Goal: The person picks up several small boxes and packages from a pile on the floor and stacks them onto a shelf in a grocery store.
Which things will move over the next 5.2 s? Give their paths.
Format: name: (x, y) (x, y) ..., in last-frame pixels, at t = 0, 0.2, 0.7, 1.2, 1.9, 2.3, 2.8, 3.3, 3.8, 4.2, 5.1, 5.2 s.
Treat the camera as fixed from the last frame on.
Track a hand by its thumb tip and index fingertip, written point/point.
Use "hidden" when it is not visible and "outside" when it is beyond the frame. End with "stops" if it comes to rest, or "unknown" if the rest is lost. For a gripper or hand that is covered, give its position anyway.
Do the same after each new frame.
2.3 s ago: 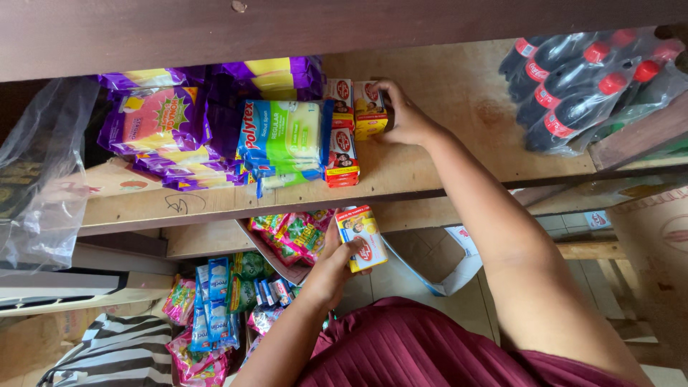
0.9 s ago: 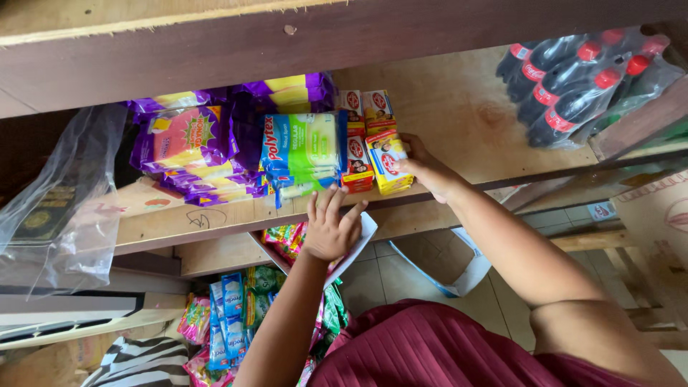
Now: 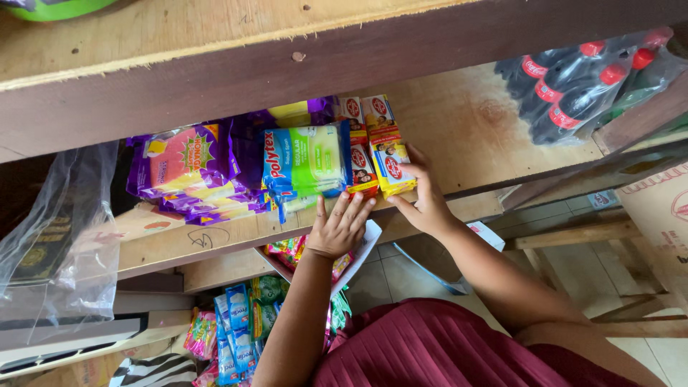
stack of yellow Lifebuoy soap boxes: (392, 167) (390, 163) (389, 161) (389, 164) (386, 162) (386, 164) (383, 190) stops
left hand: (363, 218)/(373, 199) (363, 218)/(372, 198) (361, 217)/(370, 196) (363, 218)/(364, 197) (388, 222)/(373, 187) (385, 221)/(375, 187) (306, 284)/(287, 260) outside outside outside outside outside
right hand: (389, 194)/(401, 164) (385, 194)/(399, 165) (395, 189)/(410, 148) (393, 191)/(413, 149) (387, 193)/(409, 156) (384, 193)/(407, 158) (386, 233)/(425, 197) (302, 373)/(284, 364) (280, 319)/(272, 306) (273, 292)/(264, 279) (277, 284)/(278, 277) (275, 281)/(274, 274)

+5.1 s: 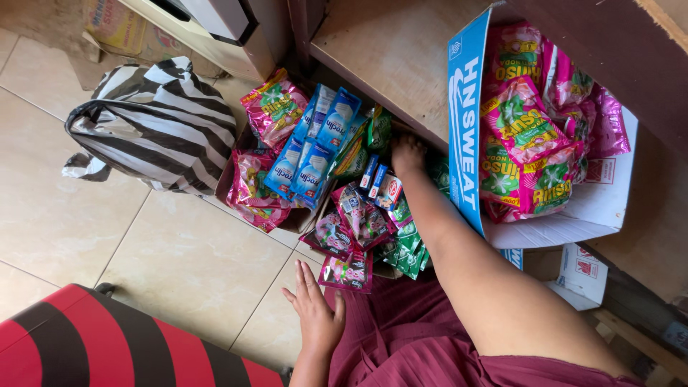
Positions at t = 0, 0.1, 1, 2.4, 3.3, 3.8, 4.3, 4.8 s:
red Lifebuoy soap box: hidden hidden (440, 264) outside outside outside outside outside
left hand: (338, 293)/(302, 264) (339, 295)/(304, 265) (437, 300)/(420, 259) outside outside outside outside outside
right hand: (395, 146)/(398, 139) (397, 142)/(398, 134) (476, 275)/(459, 245) outside outside outside outside outside

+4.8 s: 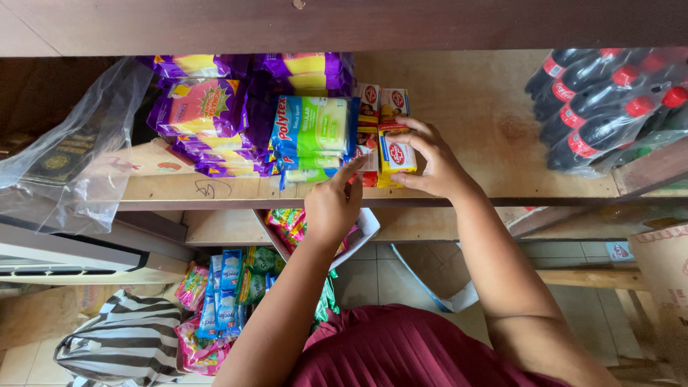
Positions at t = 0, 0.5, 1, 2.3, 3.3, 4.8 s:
stack of yellow Lifebuoy soap boxes: (397, 153) (396, 152) (393, 154) (407, 163) stops
left hand: (361, 178)/(362, 158) (363, 176)/(363, 153) (354, 217)/(351, 194) (354, 221)/(359, 185) (352, 232)/(361, 196) (252, 380)/(226, 364)
right hand: (395, 179)/(390, 140) (388, 178)/(389, 137) (398, 178)/(405, 134) (432, 145)/(421, 110) (365, 269)/(371, 270) (310, 256)/(321, 239)

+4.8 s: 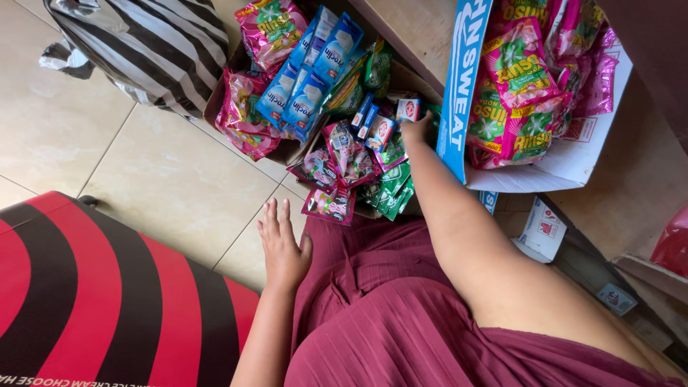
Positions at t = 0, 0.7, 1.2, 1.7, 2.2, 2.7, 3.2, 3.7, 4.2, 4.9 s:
blue Lifebuoy soap boxes: (381, 132) (317, 194) (309, 216) (315, 205) (360, 166) (401, 147) (407, 155) (414, 164) (433, 166) (418, 164)
small bunch of blue Lifebuoy soap boxes: (364, 116) (364, 116) (375, 106) (377, 138) (454, 231) hidden hidden hidden hidden hidden
left hand: (305, 235)/(285, 200) (321, 199)/(319, 188) (307, 213)/(306, 206) (317, 219)/(307, 203) (376, 216)/(362, 183) (461, 258)/(426, 198) (474, 297)/(488, 252) (514, 346)/(485, 232) (542, 310)/(480, 204) (480, 251)/(485, 220)
right hand: (402, 117)/(428, 107) (358, 172)/(359, 157) (356, 114)/(389, 93) (378, 140)/(386, 115) (485, 248)/(456, 178) (490, 302)/(492, 215) (516, 381)/(617, 384) (525, 372)/(634, 361) (514, 367)/(623, 335) (547, 334)/(552, 233)

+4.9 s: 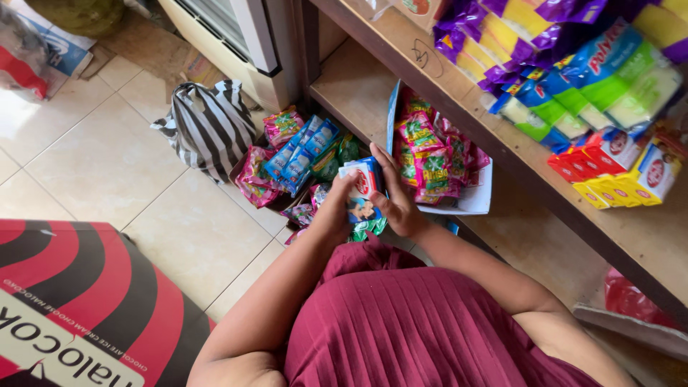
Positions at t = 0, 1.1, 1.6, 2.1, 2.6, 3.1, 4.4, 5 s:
blue Lifebuoy soap boxes: (362, 190) (274, 214) (262, 234) (269, 234) (302, 217) (357, 216) (376, 204) (377, 197)
single blue Lifebuoy soap box: (366, 161) (366, 161) (359, 171) (357, 161) (336, 166) (361, 214) hidden hidden
left hand: (352, 172)/(365, 169) (269, 203)/(274, 201) (255, 224)/(260, 225) (261, 226)/(266, 224) (291, 197)/(306, 198) (332, 177)/(370, 183) (370, 186)/(370, 170) (373, 180)/(361, 159)
right hand: (373, 194)/(377, 145) (342, 191)/(355, 174) (356, 186)/(363, 179) (351, 175)/(354, 171) (347, 172)/(349, 148) (378, 211)/(363, 217) (407, 222)/(405, 152) (385, 193)/(385, 159)

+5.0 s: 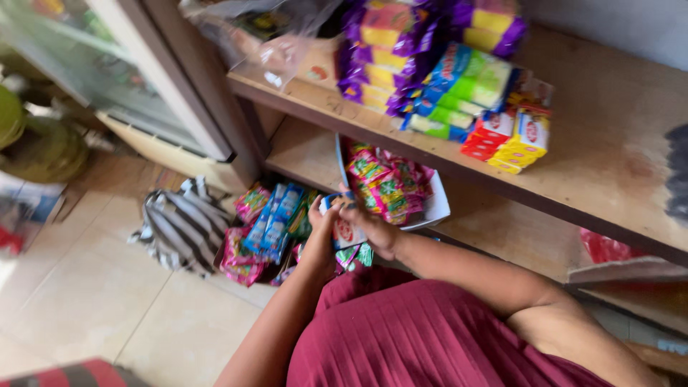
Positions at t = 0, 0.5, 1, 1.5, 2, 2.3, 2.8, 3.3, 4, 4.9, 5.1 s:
blue Lifebuoy soap boxes: (344, 220) (404, 213) (603, 196) (595, 153) (568, 149) (575, 151) (591, 146) (597, 141) (589, 138) (593, 137) (597, 138)
left hand: (334, 207)/(323, 195) (398, 196)/(385, 179) (571, 219)/(550, 140) (506, 193)/(536, 168) (502, 193)/(531, 176) (508, 191)/(537, 173) (518, 191)/(549, 172) (515, 188)/(545, 171) (509, 185)/(540, 166) (521, 183)/(554, 165) (523, 184)/(554, 166)
right hand: (344, 212)/(341, 187) (412, 223)/(410, 180) (650, 216)/(597, 172) (611, 151)/(588, 141) (579, 146)/(564, 139) (595, 150)/(573, 145) (614, 157)/(591, 146) (621, 162)/(625, 124) (605, 158)/(604, 124) (572, 167)/(599, 130) (569, 166)/(606, 126)

